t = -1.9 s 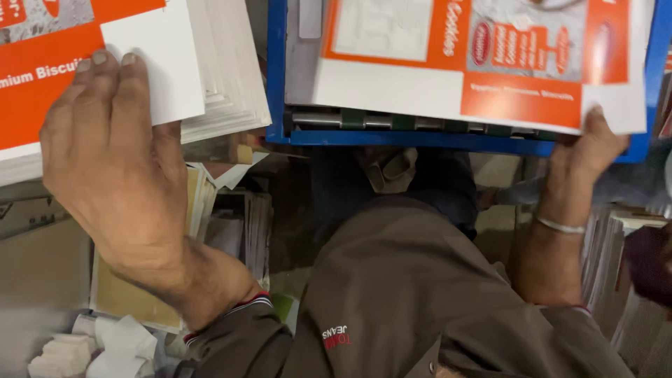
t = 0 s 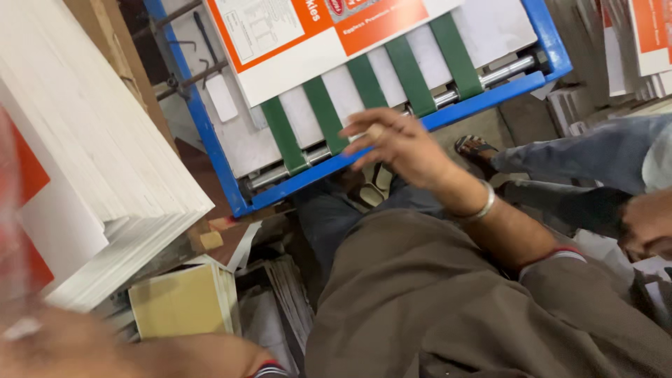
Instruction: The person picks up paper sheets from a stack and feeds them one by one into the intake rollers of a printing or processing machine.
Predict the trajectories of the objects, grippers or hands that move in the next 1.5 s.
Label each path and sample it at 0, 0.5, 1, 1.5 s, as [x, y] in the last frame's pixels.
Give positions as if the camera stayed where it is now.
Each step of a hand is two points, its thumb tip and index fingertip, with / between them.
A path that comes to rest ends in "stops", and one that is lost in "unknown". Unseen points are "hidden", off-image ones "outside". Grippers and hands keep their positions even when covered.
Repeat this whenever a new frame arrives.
orange and white printed cookie box sheet: [8, 200] [179, 125] [378, 70] [366, 73]
orange and white printed cookie box sheet: [42, 210] [0, 223] outside outside
left hand: [96, 256]/[55, 232] [277, 295]/[227, 264] [57, 304]/[35, 288] [53, 330]/[32, 298]
right hand: [374, 130]/[352, 120] [412, 72]/[409, 51] [497, 90]/[504, 66] [477, 71]/[483, 46]

